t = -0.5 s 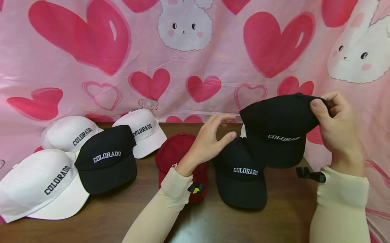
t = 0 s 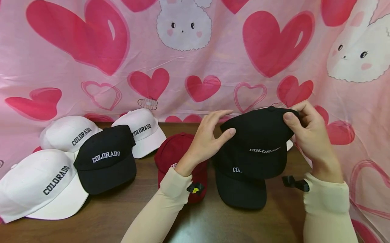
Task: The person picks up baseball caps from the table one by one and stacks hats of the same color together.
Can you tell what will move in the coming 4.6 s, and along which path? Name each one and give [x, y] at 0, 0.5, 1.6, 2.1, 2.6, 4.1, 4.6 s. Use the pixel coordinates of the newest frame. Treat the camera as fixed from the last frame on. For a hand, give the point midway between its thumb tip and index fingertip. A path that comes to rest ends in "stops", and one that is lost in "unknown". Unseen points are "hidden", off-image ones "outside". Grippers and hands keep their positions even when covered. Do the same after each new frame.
black Colorado baseball cap: [256, 140] [251, 147] [248, 164] [249, 165] stops
left hand: [235, 122] [238, 132] [237, 139] [234, 136] [234, 139] [233, 145] [233, 146]
right hand: [289, 116] [274, 122] [275, 132] [276, 142] [272, 146] [267, 150] [267, 148]

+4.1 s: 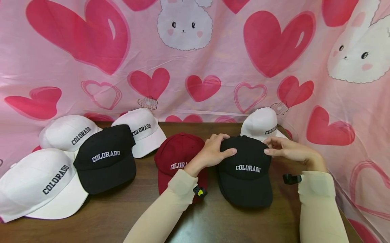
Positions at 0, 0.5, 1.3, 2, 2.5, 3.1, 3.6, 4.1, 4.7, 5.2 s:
left hand: [233, 145] [233, 146] [232, 148] [230, 147] [214, 130] [164, 117] [121, 115] [98, 125] [95, 132] [97, 136]
right hand: [267, 151] [267, 148] [266, 148] [267, 145] [268, 133] [256, 124] [224, 126] [198, 139] [190, 146] [190, 148]

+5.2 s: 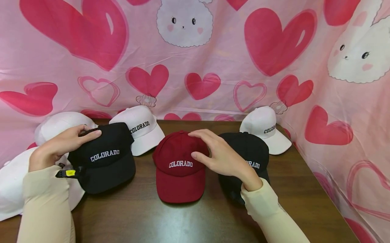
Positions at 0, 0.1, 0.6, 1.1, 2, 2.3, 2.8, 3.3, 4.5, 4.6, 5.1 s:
black Colorado baseball cap: [104, 158] [105, 159] [111, 154] [125, 151] [169, 170] [171, 172] [184, 176] [204, 172] [252, 167] [252, 167] [249, 168]
left hand: [94, 133] [94, 134] [102, 131] [114, 130] [162, 146] [165, 148] [171, 154] [185, 151] [239, 138] [239, 139] [237, 141]
right hand: [190, 146] [190, 146] [193, 143] [193, 141] [191, 145] [194, 151] [202, 151] [227, 146] [270, 139] [269, 140] [265, 143]

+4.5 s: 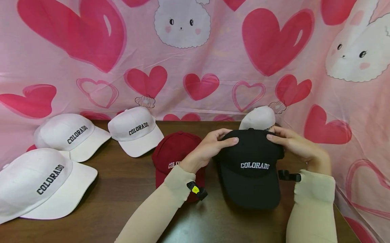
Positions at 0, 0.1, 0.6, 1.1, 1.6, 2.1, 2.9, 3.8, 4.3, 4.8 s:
black Colorado baseball cap: [251, 167] [250, 167] [248, 168] [248, 168] [245, 167] [245, 165] [244, 164] [241, 168] stops
left hand: [238, 139] [238, 139] [236, 141] [235, 142] [232, 143] [231, 143] [230, 143] [209, 125] [161, 108] [131, 106]
right hand: [269, 139] [267, 140] [264, 143] [263, 142] [262, 141] [262, 142] [263, 141] [266, 126] [250, 118] [229, 120]

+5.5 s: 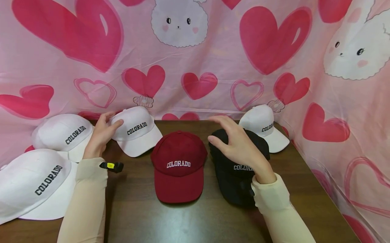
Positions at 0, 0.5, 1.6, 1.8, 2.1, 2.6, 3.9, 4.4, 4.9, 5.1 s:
white Colorado baseball cap: [135, 131] [135, 131] [124, 128] [121, 127] [120, 130] [118, 143] [129, 154] [119, 155] [122, 157] [123, 158]
left hand: [115, 115] [112, 118] [110, 114] [104, 111] [99, 115] [93, 126] [114, 132] [104, 131] [106, 133] [106, 135]
right hand: [208, 130] [202, 137] [201, 136] [199, 134] [186, 132] [150, 130] [150, 131] [138, 130] stops

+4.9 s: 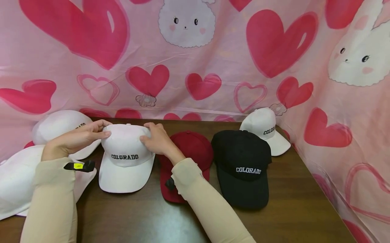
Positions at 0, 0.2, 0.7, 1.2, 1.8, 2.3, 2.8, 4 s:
left hand: [109, 132] [109, 133] [110, 136] [107, 136] [106, 124] [103, 113] [76, 125] unknown
right hand: [141, 131] [140, 131] [139, 137] [136, 140] [141, 136] [149, 132] unknown

